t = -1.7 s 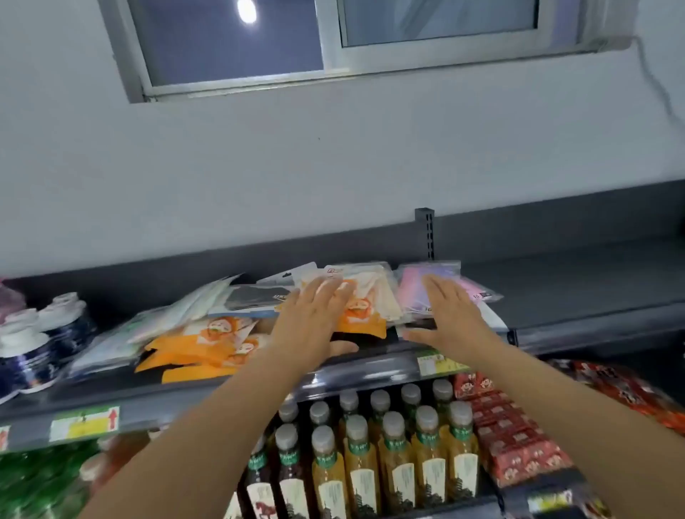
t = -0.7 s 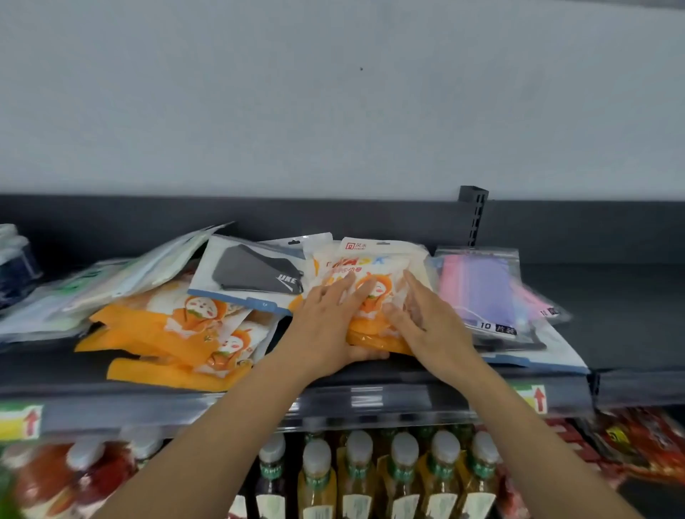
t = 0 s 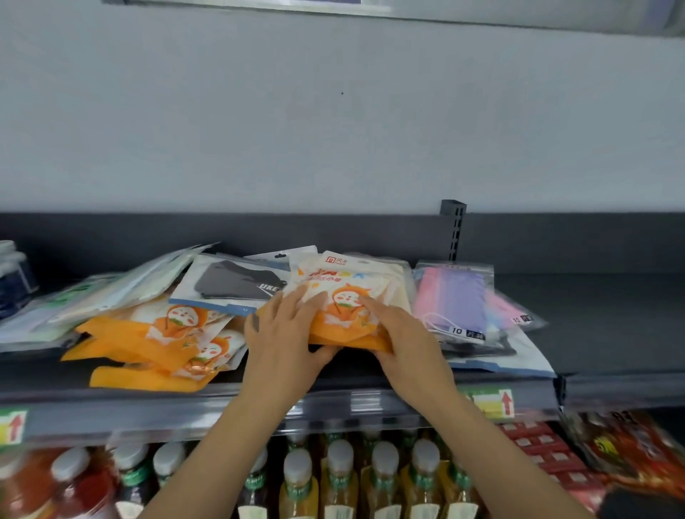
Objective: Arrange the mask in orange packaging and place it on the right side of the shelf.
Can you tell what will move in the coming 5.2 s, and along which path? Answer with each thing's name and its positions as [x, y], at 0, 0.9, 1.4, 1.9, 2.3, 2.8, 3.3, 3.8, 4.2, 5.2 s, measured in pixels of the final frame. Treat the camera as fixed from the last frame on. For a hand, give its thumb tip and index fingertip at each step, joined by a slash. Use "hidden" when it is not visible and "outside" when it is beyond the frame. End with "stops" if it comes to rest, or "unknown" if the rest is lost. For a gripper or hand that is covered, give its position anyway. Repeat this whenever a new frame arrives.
orange and white mask packs: [345, 303] [380, 302] [400, 264] [416, 262] [407, 268] [442, 266] [529, 276] outside outside outside
pale mask packs with green labels: hidden hidden [371, 303] [365, 305] [351, 297] [324, 258] [413, 265] [621, 270] outside outside
left hand: [341, 344]/[324, 291] [363, 352]/[358, 303] [354, 319]/[326, 284] [358, 333]/[320, 305] [333, 306]/[301, 265] [286, 272]/[271, 260] [391, 287]/[375, 258] [599, 314]/[567, 248] outside outside
right hand: [368, 339]/[357, 288] [386, 373]/[377, 323] [428, 285]/[422, 258] [446, 281]/[446, 282] [439, 285]/[436, 286] [471, 279]/[465, 282] [551, 296]/[548, 286] outside outside outside

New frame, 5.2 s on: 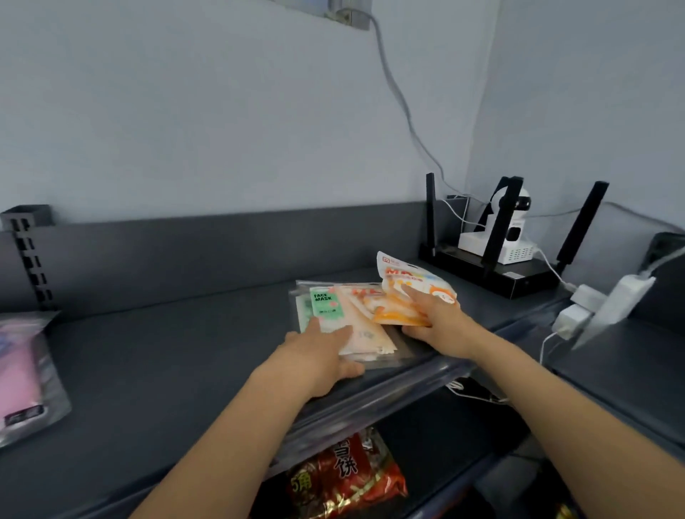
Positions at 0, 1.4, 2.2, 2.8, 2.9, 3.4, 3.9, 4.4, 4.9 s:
orange and white mask packs: [412, 293] [404, 274] [408, 271] stops
pale mask packs with green labels: [345, 321] [354, 298] [361, 298] [361, 299] [360, 299] [360, 296] [361, 297] [355, 294] [355, 289]
left hand: [363, 364]/[350, 323] [375, 329]/[358, 299] [389, 324]/[368, 298] [393, 327]/[367, 292] [395, 331]/[364, 293] [390, 325]/[350, 294] [372, 324]/[341, 300] [379, 325]/[349, 305] [242, 349]/[216, 313]
right hand: [401, 327]/[399, 284] [393, 285]/[393, 262] [410, 276]/[402, 275] [408, 300]/[399, 254] [407, 310]/[386, 262] [390, 328]/[368, 298] [394, 326]/[369, 304] [377, 330]/[355, 305] [293, 332]/[278, 304]

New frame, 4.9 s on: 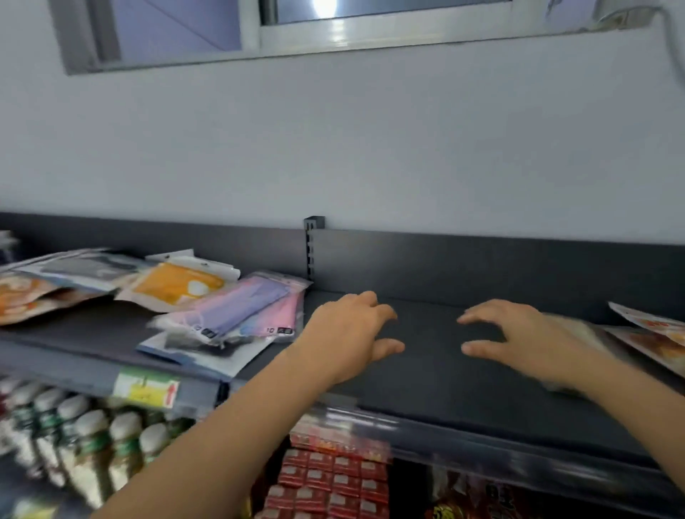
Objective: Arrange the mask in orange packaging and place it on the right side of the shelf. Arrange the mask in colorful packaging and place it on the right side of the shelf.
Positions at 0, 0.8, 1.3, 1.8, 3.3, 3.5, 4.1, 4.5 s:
pink and purple colorful mask packs: [241, 309] [309, 307] [315, 309] [306, 309] [286, 309] [288, 303] [349, 266] [350, 281]
left hand: [405, 341]/[396, 308] [136, 367]/[145, 357] [141, 364]/[151, 336] [133, 333]/[153, 328] [226, 305]/[225, 307] [225, 324]/[229, 303] [281, 307]/[263, 251] [318, 340]/[258, 256]
right hand: [457, 348]/[451, 319] [189, 340]/[207, 306] [256, 287]/[262, 280] [252, 336]/[279, 302] [230, 351]/[255, 302] [229, 327]/[269, 294] [306, 283]/[355, 244] [320, 340]/[375, 271]

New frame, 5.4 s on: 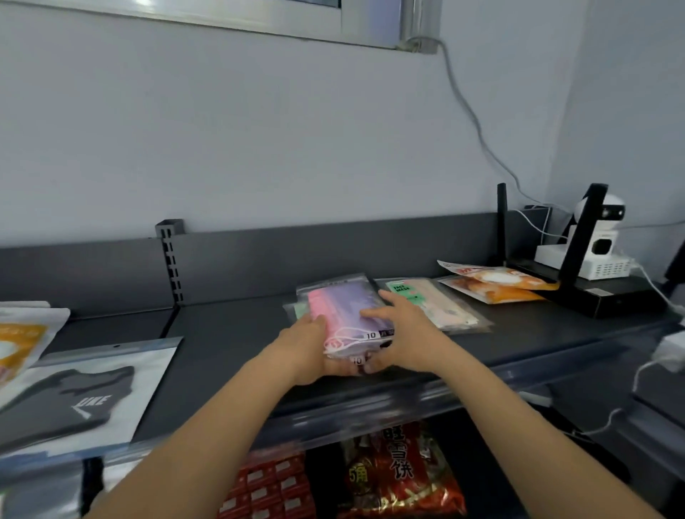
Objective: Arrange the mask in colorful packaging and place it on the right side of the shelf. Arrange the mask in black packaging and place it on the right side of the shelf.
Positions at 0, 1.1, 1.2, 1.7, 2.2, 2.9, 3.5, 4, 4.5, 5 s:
pink and purple colorful mask packs: [348, 316] [357, 298] stops
orange and white mask packs: [19, 345] [19, 345] [19, 345] [19, 345] [17, 330] [15, 327] outside outside outside outside
left hand: [360, 372]/[331, 327] [285, 380]/[264, 317] [208, 396]/[187, 338] outside outside outside outside outside outside outside
right hand: [361, 368]/[358, 308] [266, 361]/[253, 302] [209, 385]/[201, 322] outside outside outside outside outside outside outside

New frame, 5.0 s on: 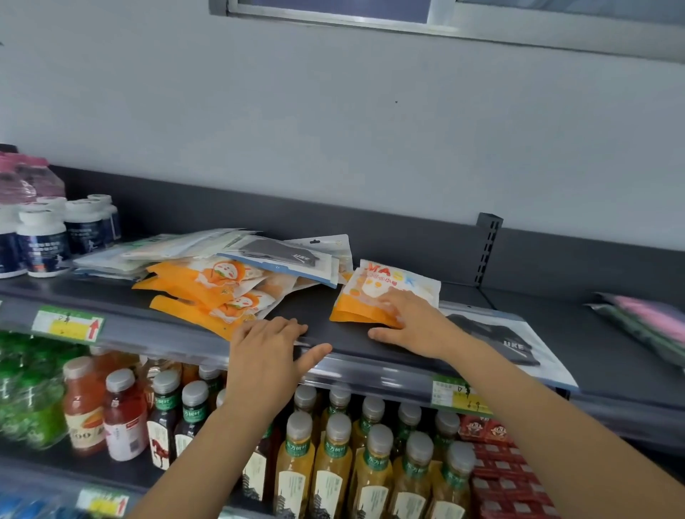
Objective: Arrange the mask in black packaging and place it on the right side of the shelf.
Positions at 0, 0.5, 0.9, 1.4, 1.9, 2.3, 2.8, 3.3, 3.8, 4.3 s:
orange and white mask packs: [385, 295] [472, 253] [557, 286] [625, 288] [647, 292] outside outside outside outside outside
left hand: [328, 344]/[299, 343] [366, 329]/[367, 290] [555, 359]/[543, 337] [590, 257]/[577, 283] [627, 301]/[594, 268] outside outside outside outside outside
right hand: [371, 329]/[377, 298] [522, 273]/[506, 282] [600, 310]/[581, 298] [654, 307]/[623, 292] [661, 356]/[639, 321] outside outside outside outside outside

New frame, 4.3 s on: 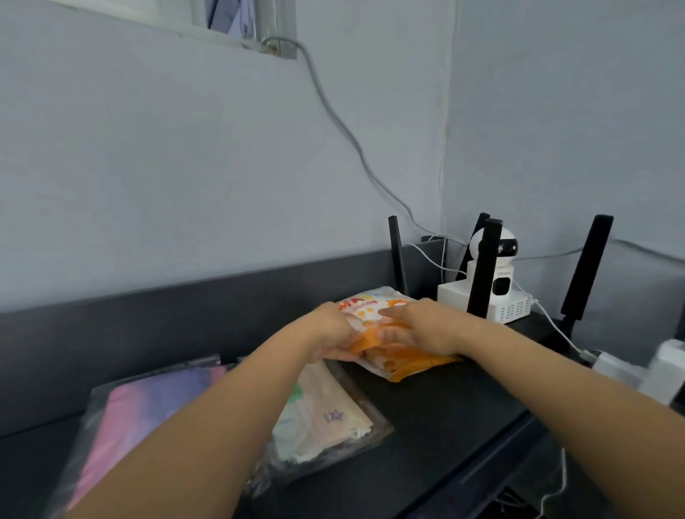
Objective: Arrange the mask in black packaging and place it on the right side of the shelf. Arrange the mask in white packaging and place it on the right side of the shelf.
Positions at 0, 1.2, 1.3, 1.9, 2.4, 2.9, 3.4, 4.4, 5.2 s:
orange and white mask packs: [380, 317] [384, 325] [381, 325] [368, 334] [352, 329] hidden hidden hidden hidden
left hand: [366, 339]/[361, 328] [379, 344]/[378, 325] [378, 343]/[378, 330] [309, 326]/[310, 328] [40, 408]/[50, 380] unknown
right hand: [373, 335]/[374, 306] [408, 302]/[377, 286] [406, 304]/[375, 284] [384, 319]/[357, 300] [189, 368]/[138, 334] unknown

